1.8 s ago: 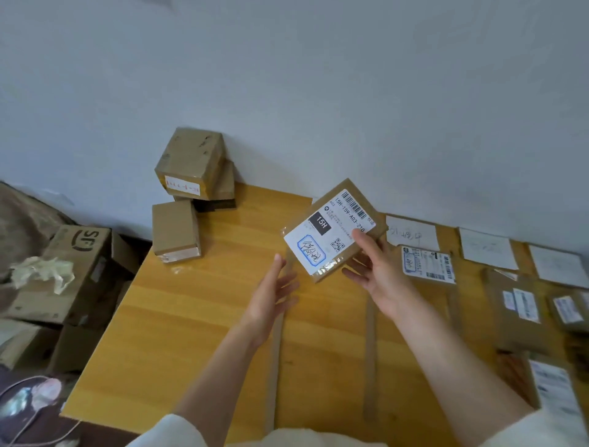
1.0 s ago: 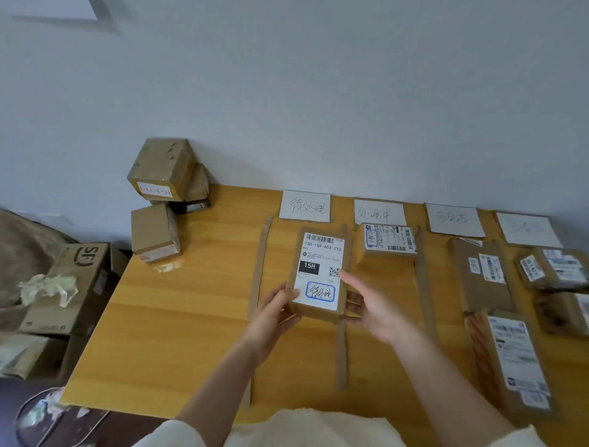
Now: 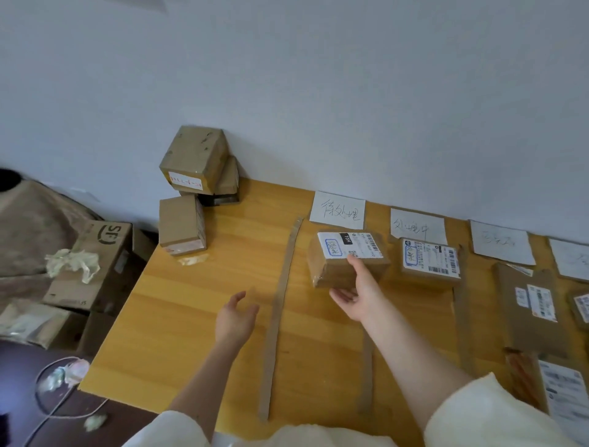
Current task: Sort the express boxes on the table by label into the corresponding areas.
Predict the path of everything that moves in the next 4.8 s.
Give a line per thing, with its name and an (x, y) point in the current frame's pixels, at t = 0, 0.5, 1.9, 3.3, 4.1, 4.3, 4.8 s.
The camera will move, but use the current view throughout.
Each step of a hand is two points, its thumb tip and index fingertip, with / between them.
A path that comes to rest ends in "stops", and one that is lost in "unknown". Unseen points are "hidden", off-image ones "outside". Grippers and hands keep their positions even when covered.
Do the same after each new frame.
small cardboard box with 15H label: (347, 258) (334, 241) (338, 238) stops
small cardboard box with white and red tape: (181, 224) (181, 224) (178, 222) (283, 268) (323, 284) stops
left hand: (254, 302)/(244, 293) (240, 304)/(231, 286) (188, 308)/(166, 283) (276, 294)/(264, 276) (289, 285)/(298, 277) (313, 310)/(303, 276) (314, 327)/(297, 272)
right hand: (344, 254)/(347, 275) (321, 239)/(325, 253) (160, 251)/(185, 218) (291, 283)/(298, 263) (326, 321)/(342, 271) (343, 307)/(339, 279) (367, 277)/(358, 273)

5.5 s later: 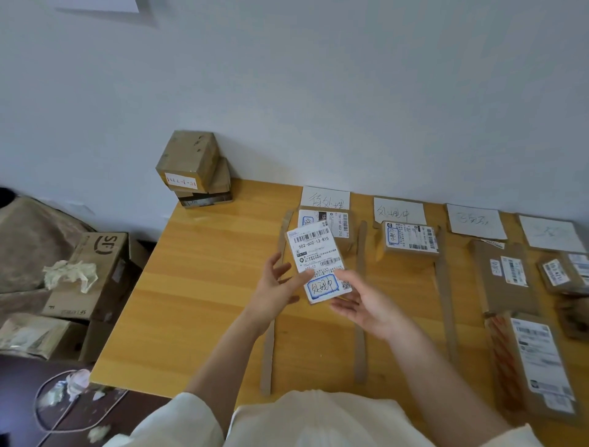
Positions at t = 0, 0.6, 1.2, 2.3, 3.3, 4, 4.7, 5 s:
small cardboard box with white and red tape: (318, 261) (320, 262) (343, 285) (414, 287) stops
larger cardboard box with yellow tape: (188, 161) (188, 161) (188, 161) (188, 161) (188, 161) (189, 168) (189, 258) (187, 265)
cardboard box with black tape: (213, 187) (213, 187) (213, 187) (213, 187) (213, 187) (215, 195) (227, 273) (201, 287)
left hand: (314, 274)/(283, 250) (312, 269)/(302, 255) (334, 281)/(327, 272) (319, 302)/(313, 300) (154, 193)/(159, 203) (152, 183)/(173, 194) (152, 290)/(172, 288) (149, 307)/(170, 304)
right hand: (333, 276)/(327, 281) (334, 279)/(326, 282) (357, 293)/(349, 303) (390, 293)/(380, 311) (206, 169)/(221, 178) (192, 166)/(205, 177) (203, 259)/(211, 264) (200, 258)/(233, 246)

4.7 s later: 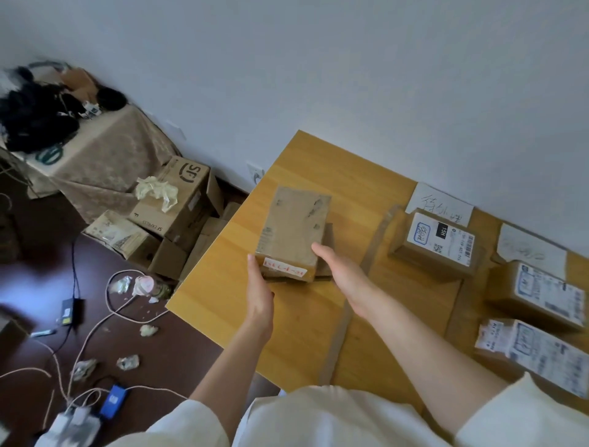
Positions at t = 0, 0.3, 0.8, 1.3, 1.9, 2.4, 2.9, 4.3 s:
larger cardboard box with yellow tape: (293, 232) (290, 242) (292, 237) (339, 254) (392, 275) (410, 292) (451, 335) outside
cardboard box with black tape: (321, 258) (291, 259) stops
left hand: (251, 255)/(263, 254) (244, 271)/(256, 269) (253, 272)/(259, 266) (275, 277)/(271, 266) (352, 263)/(369, 265) (366, 275)/(376, 275) (417, 314)/(412, 308) (569, 381)/(560, 368)
right hand: (312, 242)/(311, 245) (312, 242)/(341, 234) (256, 260)/(305, 208) (351, 256)/(359, 229) (432, 295)/(411, 286) (446, 321)/(416, 303) (474, 354)/(439, 339) outside

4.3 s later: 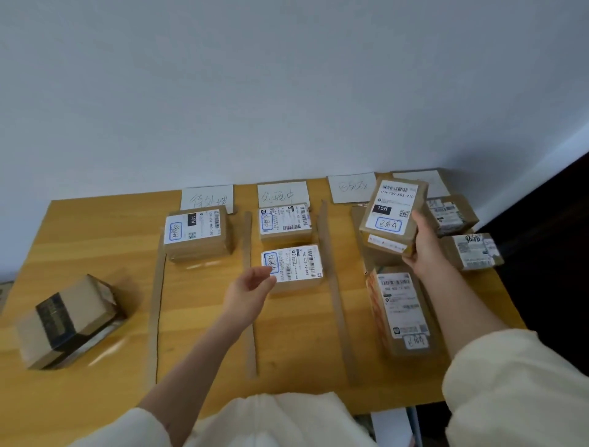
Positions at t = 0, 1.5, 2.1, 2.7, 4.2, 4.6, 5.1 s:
larger cardboard box with yellow tape: (394, 216) (309, 238) stops
cardboard box with black tape: (69, 322) (69, 322) (75, 319) (67, 326) (176, 242) (166, 254) (153, 269)
left hand: (272, 277)/(272, 270) (87, 351)/(83, 345) (10, 355)/(7, 354) outside/(21, 356) (91, 317)/(107, 310) (99, 316)/(112, 308) (64, 297)/(102, 287)
right hand: (409, 209)/(398, 222) (120, 317)/(129, 288) (76, 302)/(109, 287) (41, 347)/(82, 292) (181, 253)/(132, 276) unknown

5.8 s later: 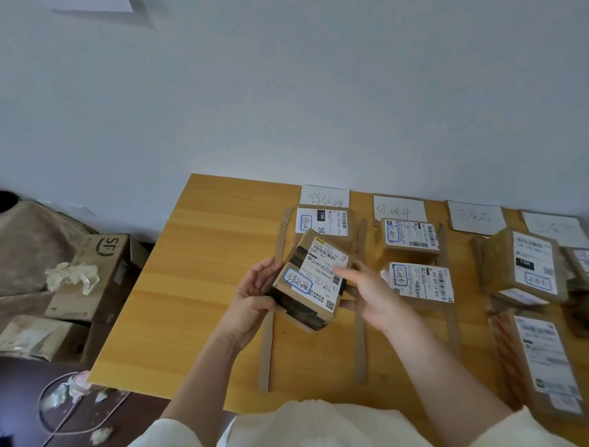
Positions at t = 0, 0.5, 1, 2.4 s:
cardboard box with black tape: (311, 280) (309, 285) (324, 291) (318, 286)
left hand: (278, 313)/(279, 264) (282, 318)/(279, 268) (254, 327)/(259, 301) (272, 286)/(267, 274)
right hand: (331, 272)/(330, 263) (325, 279)/(321, 285) (333, 288)/(335, 293) (350, 248)/(356, 252)

